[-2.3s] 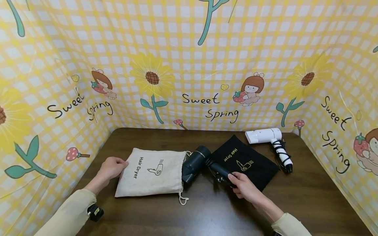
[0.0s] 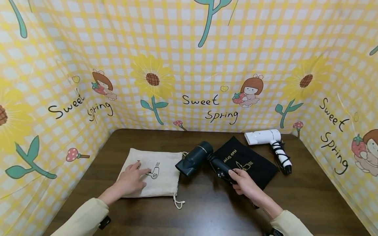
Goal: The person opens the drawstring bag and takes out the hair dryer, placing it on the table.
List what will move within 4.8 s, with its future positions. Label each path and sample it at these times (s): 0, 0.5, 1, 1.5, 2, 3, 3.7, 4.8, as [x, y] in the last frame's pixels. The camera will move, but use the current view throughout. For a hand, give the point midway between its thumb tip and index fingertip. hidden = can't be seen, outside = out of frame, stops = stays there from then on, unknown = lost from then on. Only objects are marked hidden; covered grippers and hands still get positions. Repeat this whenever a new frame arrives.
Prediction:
dark green hair dryer: [203, 156] [198, 152] [196, 148] [195, 145] [193, 143] stops
right hand: [221, 173] [214, 169] [209, 165] [205, 162] [201, 159] [195, 156] [191, 162] [193, 164]

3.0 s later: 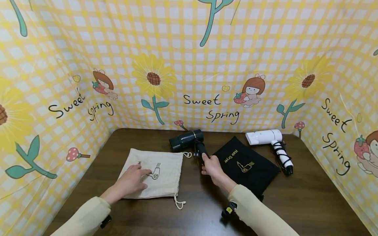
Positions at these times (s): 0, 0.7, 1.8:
right hand: [196, 156] [192, 162] [194, 164]

